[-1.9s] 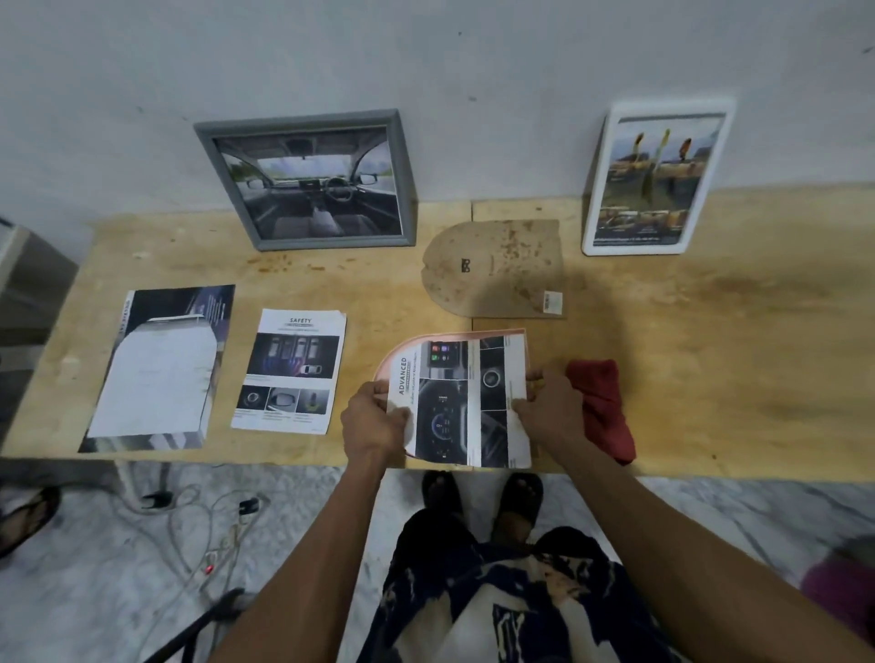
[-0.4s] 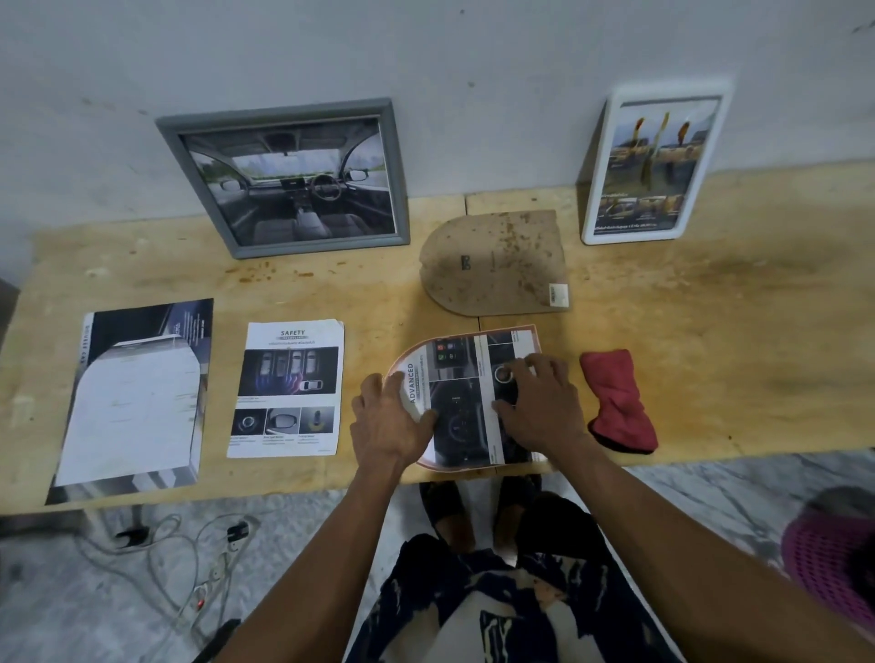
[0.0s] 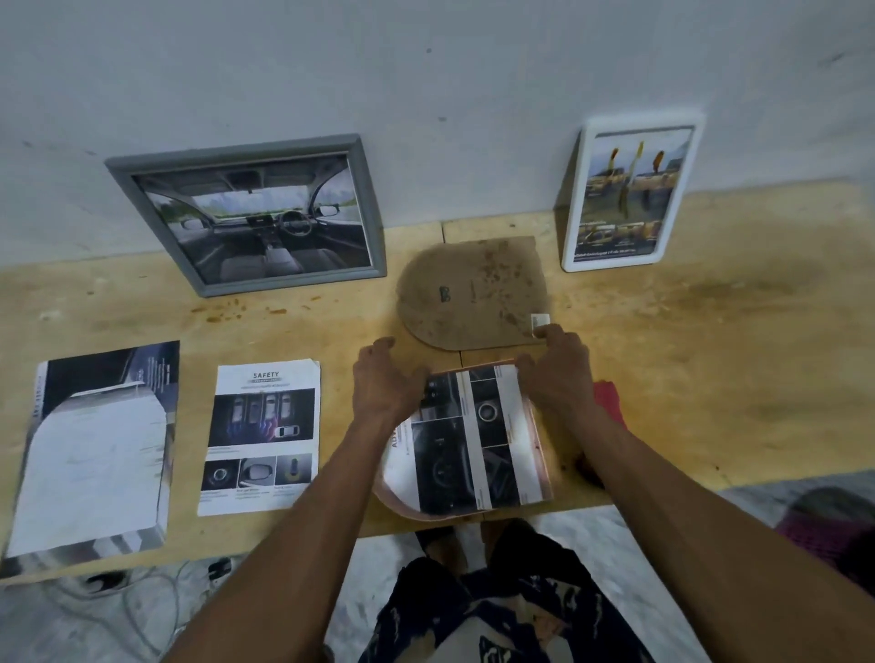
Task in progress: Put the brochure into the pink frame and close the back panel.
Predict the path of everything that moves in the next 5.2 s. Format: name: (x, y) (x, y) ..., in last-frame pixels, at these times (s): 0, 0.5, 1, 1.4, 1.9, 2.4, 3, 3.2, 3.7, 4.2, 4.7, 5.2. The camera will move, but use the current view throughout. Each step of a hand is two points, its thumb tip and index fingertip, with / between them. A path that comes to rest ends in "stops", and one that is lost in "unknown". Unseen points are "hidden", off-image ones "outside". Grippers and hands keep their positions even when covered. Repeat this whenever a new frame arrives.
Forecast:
arched brown back panel: (474, 294) (476, 290) (471, 306) (453, 380) (489, 427) (476, 439) (452, 438) stops
left hand: (428, 366)/(390, 340) (435, 302)/(418, 300) (420, 316)/(389, 310) (398, 404)/(364, 393) (387, 453)/(367, 443) (378, 462)/(370, 442) (370, 453)/(365, 440) (386, 454)/(365, 444) (448, 486)/(406, 415) (445, 490)/(405, 413) (451, 491)/(404, 412) (456, 478)/(401, 410)
right hand: (523, 357)/(536, 335) (519, 306)/(546, 288) (533, 295)/(533, 309) (487, 381)/(531, 353) (533, 433)/(574, 386) (519, 443)/(556, 401) (494, 444)/(525, 421) (492, 445)/(528, 417) (466, 463)/(490, 394) (477, 465)/(497, 396) (476, 465)/(500, 395) (477, 462)/(519, 397)

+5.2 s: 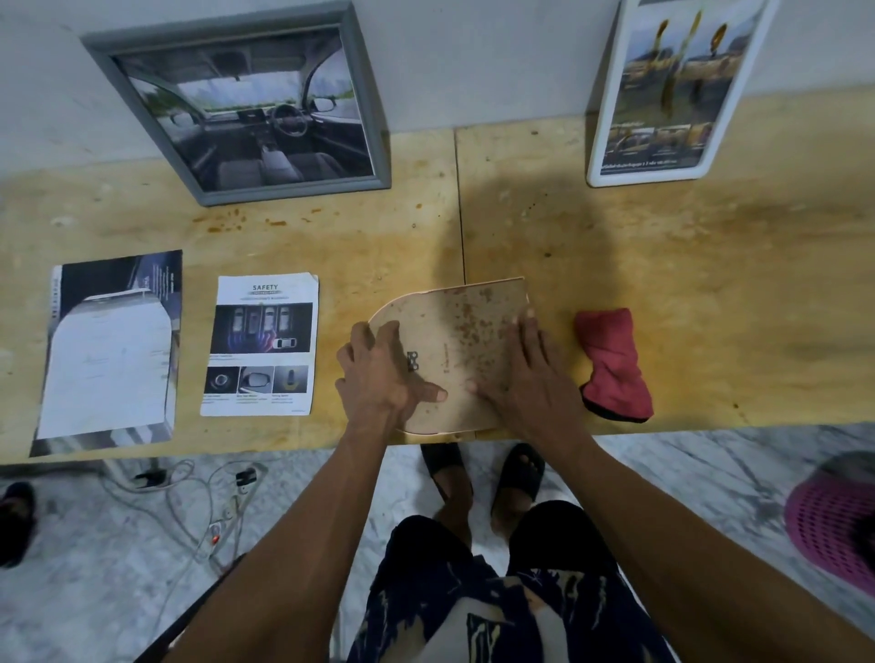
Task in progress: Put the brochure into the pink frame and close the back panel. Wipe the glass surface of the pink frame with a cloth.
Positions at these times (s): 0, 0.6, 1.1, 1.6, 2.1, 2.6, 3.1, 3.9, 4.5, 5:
pink arched picture frame: (450, 358) (450, 358) (450, 358) (450, 358) (447, 357) (442, 343) (423, 302) (464, 333) (477, 334) (479, 335)
arched brown back panel: (450, 357) (449, 355) (453, 356) (452, 357) (447, 358) (440, 344) (423, 290) hidden hidden hidden
red cloth: (612, 364) (612, 364) (612, 364) (612, 364) (612, 364) (612, 364) (612, 364) (612, 364) (612, 364) (642, 398)
left hand: (448, 396)/(396, 326) (451, 396)/(396, 325) (451, 395)/(403, 334) (443, 412)/(396, 347) (415, 385)/(357, 379) (369, 354)/(348, 338) (304, 256)/(339, 285) (403, 350)/(390, 329) (432, 356)/(419, 340) (428, 362)/(415, 339)
right hand: (470, 381)/(521, 318) (475, 394)/(510, 307) (487, 393)/(491, 330) (514, 386)/(491, 358) (507, 390)/(504, 375) (458, 421)/(474, 361) (460, 343)/(456, 317) (520, 347)/(537, 318) (537, 348)/(546, 342) (581, 355)/(585, 322)

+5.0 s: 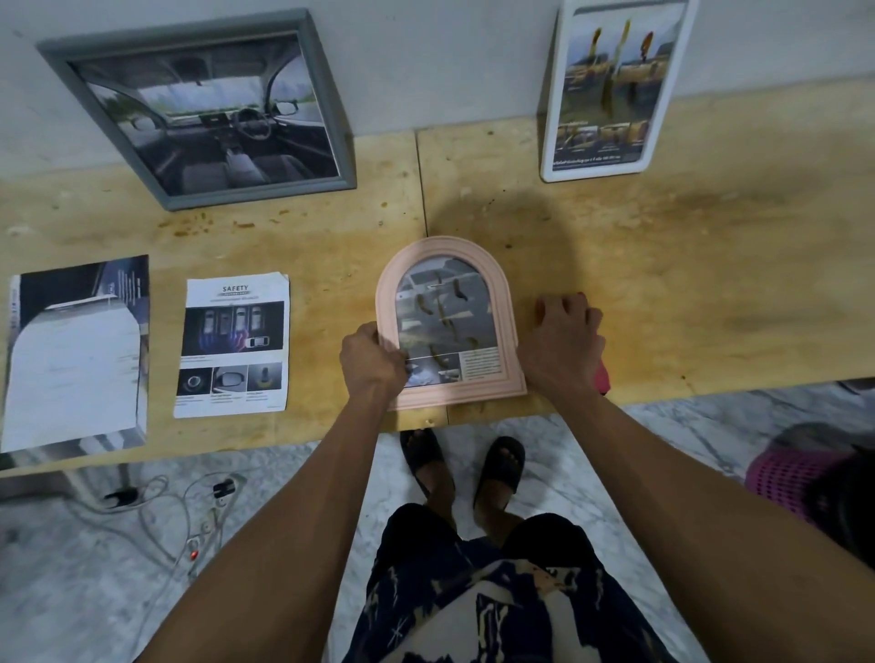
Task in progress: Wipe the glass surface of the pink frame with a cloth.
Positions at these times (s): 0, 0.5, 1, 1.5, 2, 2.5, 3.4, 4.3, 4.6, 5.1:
red cloth: (599, 373) (560, 315) (509, 275) (475, 285) (458, 277) (422, 287) (421, 376) (437, 288) (436, 333) (475, 329)
left hand: (399, 352)/(385, 330) (399, 350)/(383, 329) (386, 318)/(370, 298) (390, 321)/(379, 292) stops
right hand: (541, 336)/(544, 305) (557, 345)/(565, 304) (521, 269)/(518, 259) (484, 288)/(487, 277) (473, 289)/(468, 275) (420, 281)/(419, 273) (429, 370)/(422, 375) (445, 283)/(433, 269) (446, 328)/(433, 323) (469, 299)/(467, 297)

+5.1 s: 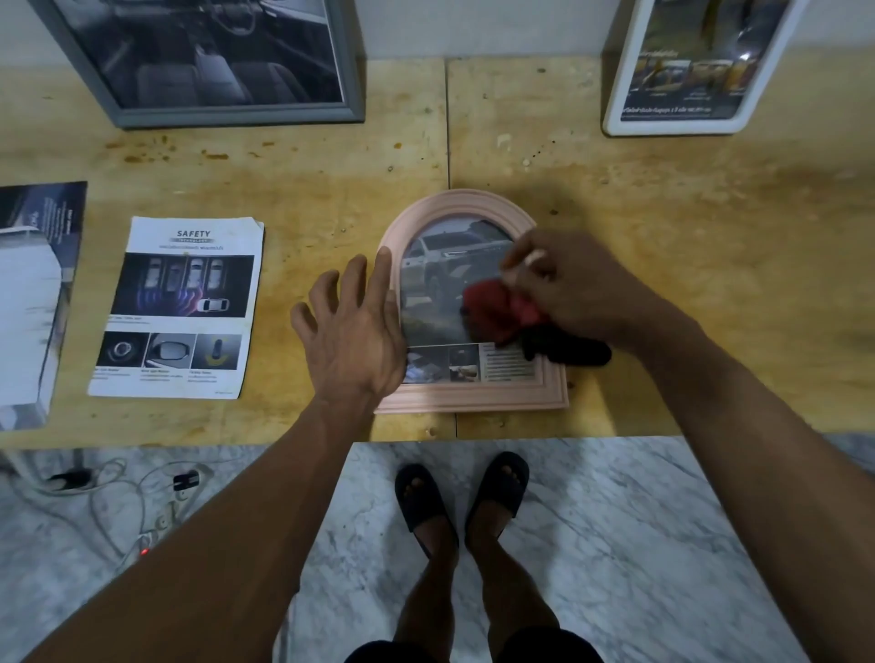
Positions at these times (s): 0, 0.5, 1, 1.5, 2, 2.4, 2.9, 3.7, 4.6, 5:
red cloth: (506, 312) (482, 253) (482, 340) (517, 291) (474, 240) (406, 273) (488, 287) (475, 371) (569, 264) (627, 298)
right hand: (503, 269)/(500, 267) (503, 289)/(485, 268) (513, 349)/(491, 346) (553, 247)/(534, 243) (470, 253)/(491, 240) (422, 292)/(420, 280) (497, 325)/(497, 312) (493, 367)/(482, 365) (585, 286)/(592, 250) (639, 339)/(652, 298)

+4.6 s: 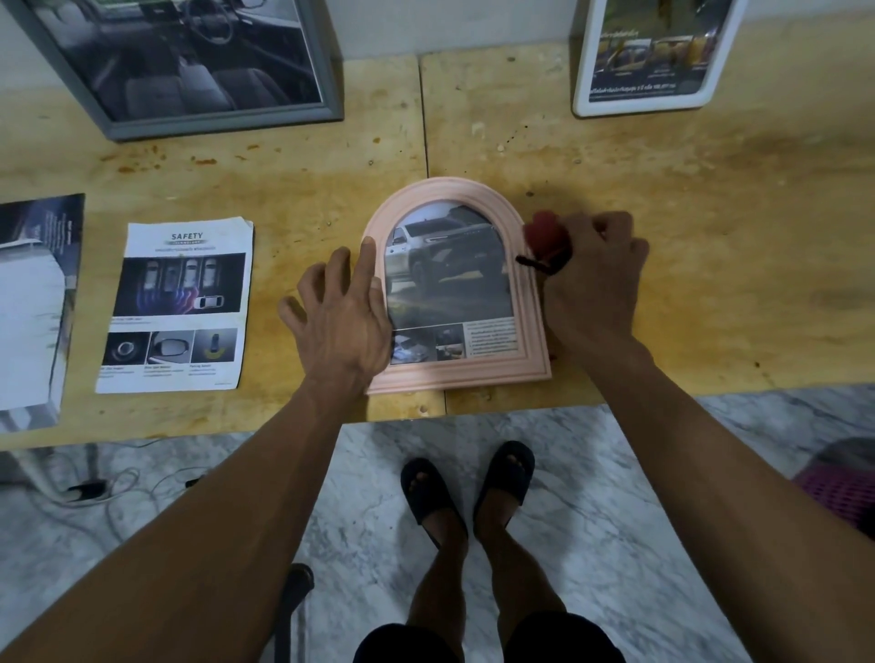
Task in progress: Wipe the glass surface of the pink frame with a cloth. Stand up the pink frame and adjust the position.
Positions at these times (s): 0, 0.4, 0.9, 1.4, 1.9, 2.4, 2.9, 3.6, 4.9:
pink arched picture frame: (450, 287) (450, 287) (450, 287) (448, 287) (447, 270) (411, 130) outside outside outside
arch-shaped car brochure: (448, 283) (448, 283) (448, 283) (448, 284) (448, 269) (412, 128) outside outside outside
red cloth: (545, 242) (604, 271) (610, 274) (618, 317) stops
left hand: (374, 281)/(365, 243) (375, 281)/(366, 243) (375, 279)/(368, 242) (365, 281)/(371, 285) (358, 292)/(352, 263) (273, 191)/(244, 127) (305, 26)/outside outside (370, 15)/(329, 10)
right hand: (560, 260)/(564, 225) (615, 308)/(625, 268) (586, 326)/(596, 276) (536, 296)/(534, 286) (533, 290)/(540, 269) (554, 166)/(581, 107) outside outside (562, 6)/outside

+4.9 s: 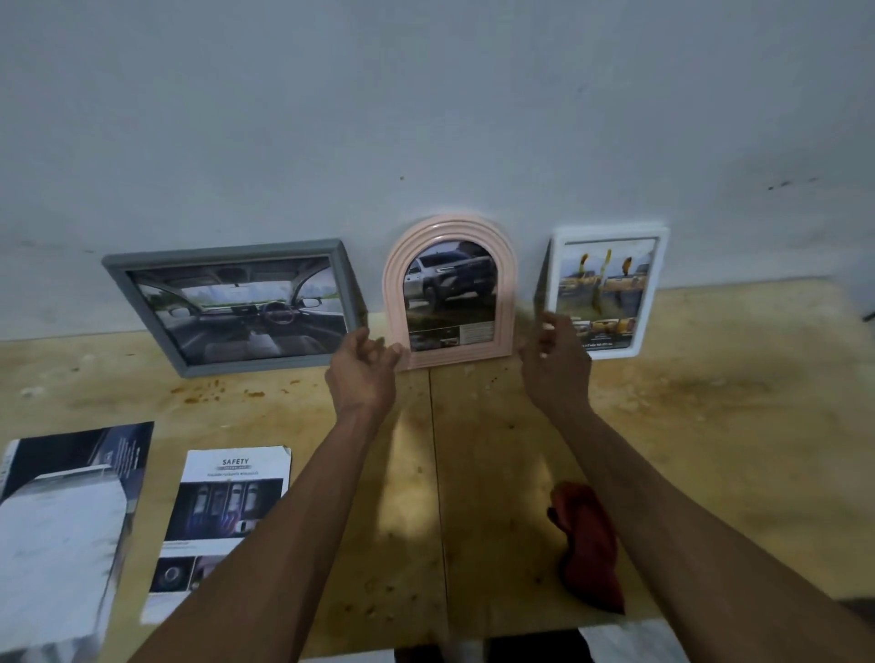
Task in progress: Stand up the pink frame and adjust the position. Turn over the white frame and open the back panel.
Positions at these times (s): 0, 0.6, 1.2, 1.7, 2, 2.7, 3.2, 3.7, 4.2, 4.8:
white picture frame: (604, 293) (604, 293) (586, 296) (598, 320) (539, 388) (393, 501) (417, 530) (431, 543) stops
rectangular brown back panel with stand: hidden hidden hidden hidden hidden (413, 508) (412, 544) (428, 555) (430, 548) (433, 544)
left hand: (397, 345)/(368, 330) (545, 374)/(535, 362) (553, 288)/(555, 301) (555, 302)/(565, 316) (472, 381)/(488, 405) (289, 469)/(313, 502) (319, 573)/(319, 586) (378, 598)/(362, 598) (386, 584)/(348, 545) (379, 507)/(346, 486)
right hand: (525, 337)/(540, 314) (651, 368)/(647, 356) (660, 290)/(643, 291) (675, 297)/(656, 306) (621, 360)/(604, 366) (443, 563)/(434, 521) (501, 547)/(505, 533) (503, 569)/(499, 548) (482, 569)/(497, 523) (463, 583)/(496, 511)

